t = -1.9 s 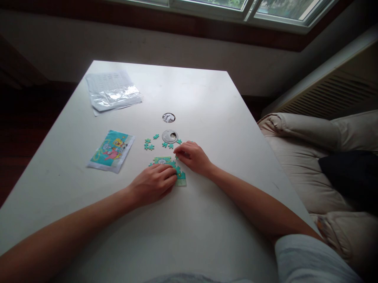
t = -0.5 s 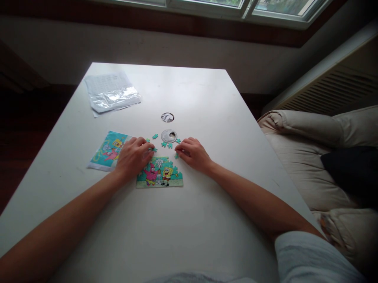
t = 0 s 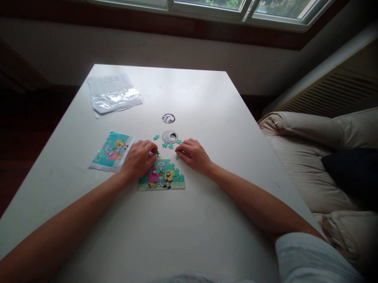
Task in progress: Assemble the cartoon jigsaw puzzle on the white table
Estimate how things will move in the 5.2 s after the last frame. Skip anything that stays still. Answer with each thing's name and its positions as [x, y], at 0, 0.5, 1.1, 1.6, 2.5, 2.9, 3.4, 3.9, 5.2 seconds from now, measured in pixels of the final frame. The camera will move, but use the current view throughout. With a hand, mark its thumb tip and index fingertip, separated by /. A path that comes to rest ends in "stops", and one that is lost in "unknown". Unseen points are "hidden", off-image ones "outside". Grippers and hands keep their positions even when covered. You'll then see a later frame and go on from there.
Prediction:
teal jigsaw piece: [157, 153] [168, 158] [172, 157] [169, 160] [170, 161] [169, 161] [171, 161] [171, 161] hidden
left hand: [154, 155]/[156, 153] [167, 160]/[167, 155] [167, 167]/[165, 168] [167, 166]/[164, 167] [167, 165]/[164, 167] [167, 166]/[164, 167] [167, 166]/[166, 165] [167, 168]/[171, 163] [167, 169]/[175, 164]
right hand: [178, 153]/[177, 154] [172, 160]/[171, 156] [176, 157]/[173, 156] [174, 159]/[170, 159] [172, 161]/[172, 159] [172, 159]/[173, 160] [181, 149]/[178, 151] stops

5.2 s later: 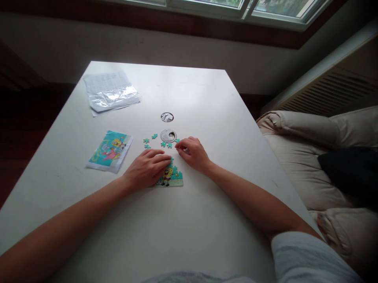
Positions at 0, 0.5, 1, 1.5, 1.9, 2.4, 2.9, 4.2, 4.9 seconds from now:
left hand: [165, 168]/[173, 163] [162, 161]/[170, 158] [160, 159]/[165, 157] [151, 149]/[155, 149] [141, 142]/[144, 139] [146, 148]/[150, 145] [145, 148]/[148, 147] [144, 148]/[144, 146] [145, 149]/[145, 148]
right hand: [179, 148]/[177, 150] [178, 148]/[176, 150] [178, 148]/[176, 150] [178, 149]/[177, 150] [179, 149]/[177, 151] [179, 149]/[177, 151] [179, 149]/[177, 150] [186, 144]/[183, 145] [196, 134]/[194, 134]

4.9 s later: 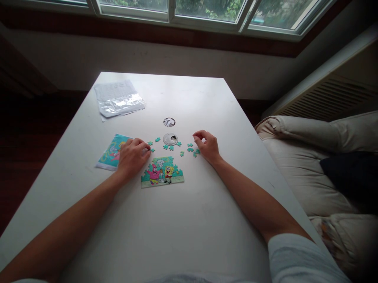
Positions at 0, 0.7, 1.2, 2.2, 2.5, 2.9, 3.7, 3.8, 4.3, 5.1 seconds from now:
teal jigsaw piece: [152, 150] [154, 155] [157, 154] [161, 153] [155, 150] [157, 152] [169, 156] [169, 158] [174, 154] [183, 142]
left hand: [149, 151]/[150, 150] [151, 155]/[151, 155] [153, 155]/[155, 155] [157, 154]/[158, 154] [151, 152]/[153, 151] [153, 152]/[155, 152] [166, 156]/[166, 155] [167, 157]/[167, 156] [165, 162]/[166, 161] [164, 160]/[165, 161]
right hand: [196, 137]/[194, 137] [198, 136]/[196, 136] [195, 138]/[193, 138] [196, 140]/[195, 142] [196, 155]/[196, 151] [186, 157]/[182, 159] [172, 158]/[173, 158] [172, 159]/[173, 160] [177, 153]/[178, 156] [187, 143]/[185, 145]

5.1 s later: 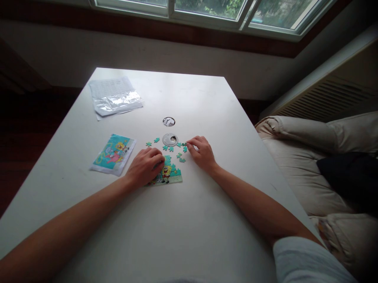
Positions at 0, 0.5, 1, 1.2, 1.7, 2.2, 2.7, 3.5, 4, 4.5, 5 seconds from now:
partly assembled cartoon jigsaw puzzle: [161, 171] [161, 171] [161, 171] [161, 171] [161, 171] [161, 171] [161, 171] [175, 171] stops
teal jigsaw piece: [171, 160] [171, 160] [171, 160] [171, 160] [171, 160] [171, 160] [171, 160] hidden hidden hidden [186, 159]
teal jigsaw piece: [184, 144] [189, 142] [192, 139] [191, 140] [191, 140] [191, 140] [191, 140] [191, 140] [191, 140] [191, 140] hidden
teal jigsaw piece: [179, 156] [179, 156] [179, 156] [179, 156] [179, 156] [178, 157] [177, 157] [175, 153] [167, 154] [168, 155] [179, 143]
left hand: [164, 163]/[165, 163] [165, 165]/[167, 164] [165, 165]/[168, 164] [165, 165]/[168, 164] [161, 160]/[167, 154] [144, 145]/[150, 143] [148, 147]/[153, 146] [176, 188]/[186, 177] [177, 189]/[185, 177] [177, 187]/[183, 176] [168, 169]/[172, 162]
right hand: [188, 145]/[186, 147] [192, 142]/[193, 143] [197, 140]/[196, 141] [196, 140]/[195, 142] [194, 142]/[191, 142] [183, 156]/[180, 155] [182, 156]/[180, 156] [181, 153]/[177, 153] [170, 151]/[168, 152] [171, 153]/[169, 155] [180, 142]/[178, 141]

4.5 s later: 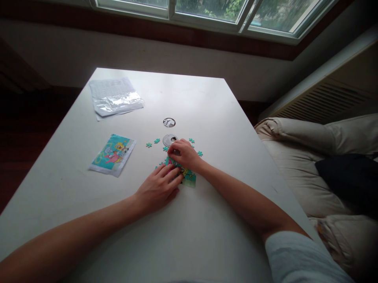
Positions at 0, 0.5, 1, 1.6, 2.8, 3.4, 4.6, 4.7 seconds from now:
partly assembled cartoon jigsaw puzzle: [176, 171] [176, 170] [176, 171] [177, 170] [178, 170] [177, 170] [185, 172] [185, 173]
teal jigsaw piece: [168, 156] [179, 144] [181, 144] [183, 144] [183, 144] [183, 144] [180, 150] [176, 155]
left hand: [177, 188]/[184, 177] [169, 170]/[173, 163] [168, 168]/[172, 160] [166, 166]/[170, 160] [174, 185]/[178, 184] [173, 187]/[177, 187] [172, 195]/[185, 190] [172, 196]/[185, 192]
right hand: [171, 154]/[170, 155] [181, 143]/[178, 142] [182, 142]/[179, 141] [188, 152]/[191, 153] [192, 153]/[190, 150] [195, 144]/[190, 144] [182, 151]/[178, 143] [179, 154]/[177, 151]

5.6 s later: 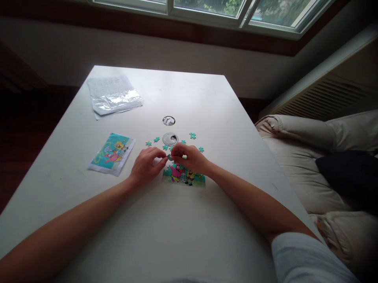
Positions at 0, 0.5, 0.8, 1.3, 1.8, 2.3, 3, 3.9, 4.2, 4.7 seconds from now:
teal jigsaw piece: [169, 156] [169, 158] [181, 147] hidden hidden hidden hidden hidden hidden hidden
teal jigsaw piece: [148, 144] [148, 144] [148, 144] [149, 143] [148, 146] [147, 148] [148, 148] [167, 156] [167, 157] [163, 158]
left hand: [166, 158]/[165, 160] [165, 159]/[167, 157] [153, 155]/[158, 155] [148, 145]/[151, 142] [151, 147]/[152, 145] [149, 149]/[152, 148] [145, 149]/[149, 148] [164, 156]/[165, 156] [162, 156]/[164, 157] [161, 157]/[162, 156]
right hand: [173, 159]/[173, 157] [174, 161]/[173, 162] [182, 147]/[183, 147] [187, 142]/[186, 142] [187, 143]/[185, 142] [186, 143]/[185, 142] [186, 143]/[184, 142] [180, 150]/[178, 151] [180, 164]/[183, 156] [172, 164]/[173, 157]

